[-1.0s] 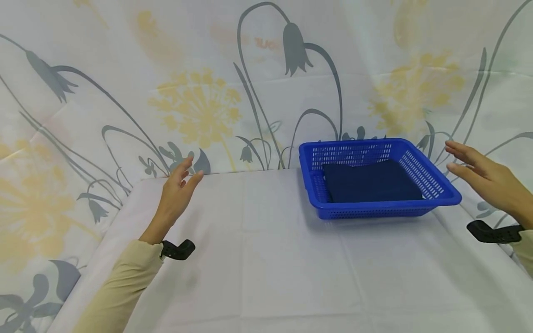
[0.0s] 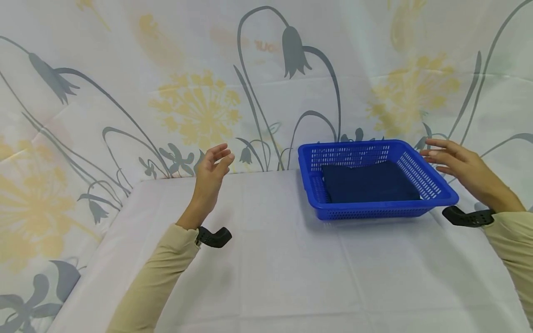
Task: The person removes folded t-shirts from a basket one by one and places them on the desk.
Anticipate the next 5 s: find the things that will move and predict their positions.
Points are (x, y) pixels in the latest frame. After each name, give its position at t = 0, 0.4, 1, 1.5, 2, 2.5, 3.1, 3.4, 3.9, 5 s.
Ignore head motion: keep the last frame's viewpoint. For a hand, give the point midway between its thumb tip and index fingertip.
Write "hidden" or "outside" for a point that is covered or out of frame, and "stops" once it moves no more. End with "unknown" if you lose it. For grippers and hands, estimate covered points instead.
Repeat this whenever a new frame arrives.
left hand: (234, 151) (253, 149) (280, 150) (304, 151) (321, 156) (332, 162) (337, 171) (339, 173) (341, 179) (349, 181)
right hand: (426, 148) (420, 153) (414, 158) (407, 160) (405, 163) (403, 166) (401, 170) (401, 171) (399, 174) (397, 174)

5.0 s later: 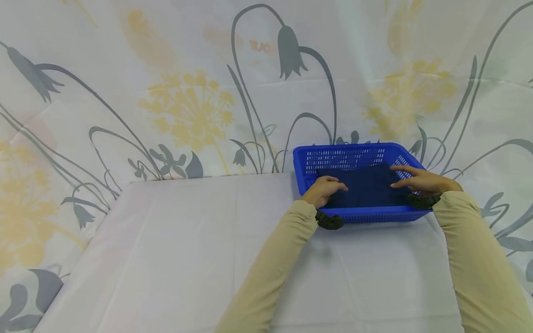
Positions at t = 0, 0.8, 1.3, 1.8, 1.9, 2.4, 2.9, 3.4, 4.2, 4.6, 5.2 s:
left hand: (345, 184) (341, 181) (340, 176) (338, 184) (338, 183) (337, 184) (338, 184) (341, 182) (340, 175) (339, 172) (340, 169)
right hand: (392, 177) (389, 183) (390, 178) (389, 178) (389, 178) (389, 178) (390, 179) (389, 181) (390, 173) (392, 169) (396, 167)

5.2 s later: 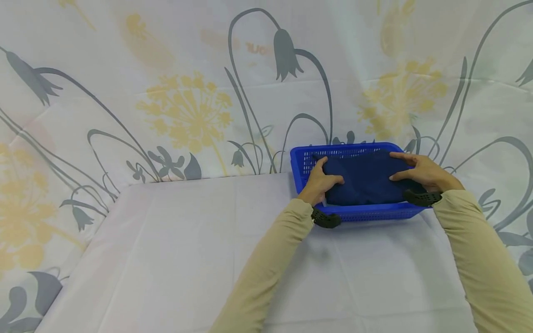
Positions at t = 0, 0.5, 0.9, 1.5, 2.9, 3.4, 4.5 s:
folded navy t-shirt: (365, 179) (366, 176) (367, 173) (361, 171) (319, 169) (296, 172) (247, 179)
left hand: (337, 169) (337, 164) (334, 162) (326, 159) (280, 158) (258, 163) (213, 171)
right hand: (391, 165) (394, 161) (396, 158) (392, 154) (355, 153) (333, 158) (283, 167)

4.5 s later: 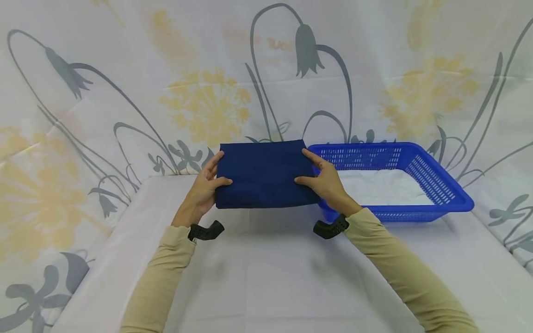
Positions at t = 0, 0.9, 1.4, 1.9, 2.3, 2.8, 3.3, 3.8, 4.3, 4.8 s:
folded navy t-shirt: (264, 175) (244, 185) (240, 190) (238, 195) stops
left hand: (231, 166) (214, 176) (212, 182) (209, 185) (208, 187) (209, 193) (208, 196) (207, 197) (206, 193) (213, 190)
right hand: (301, 165) (278, 180) (272, 184) (269, 188) (268, 192) (270, 195) (271, 196) (273, 195) (272, 193) (279, 189)

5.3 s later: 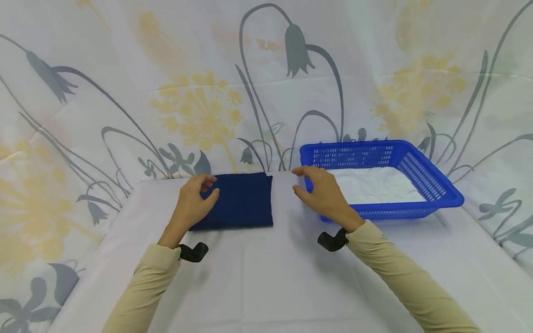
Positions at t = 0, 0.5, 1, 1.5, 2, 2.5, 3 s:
left hand: (220, 185) (240, 179) (268, 168) (290, 161) (306, 154) (320, 155) (331, 157)
right hand: (296, 180) (321, 172) (354, 163) (382, 155) (400, 144) (407, 141) (406, 149)

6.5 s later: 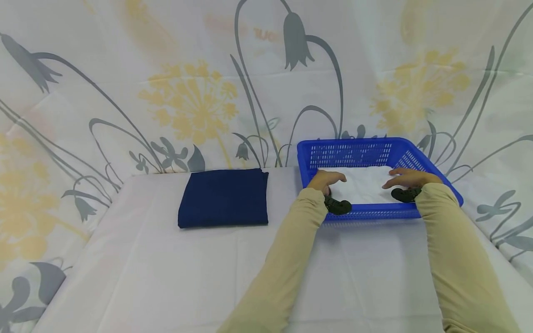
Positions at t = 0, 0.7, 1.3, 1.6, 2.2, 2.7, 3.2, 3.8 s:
folded white t-shirt: (366, 186) (366, 186) (366, 185) (366, 183) (366, 176) (368, 172) (370, 168) (368, 161)
left hand: (336, 177) (341, 181) (337, 175) (338, 171) (337, 161) (337, 158) (336, 154) (331, 147)
right hand: (389, 181) (385, 181) (386, 178) (386, 175) (387, 165) (392, 160) (397, 156) (397, 146)

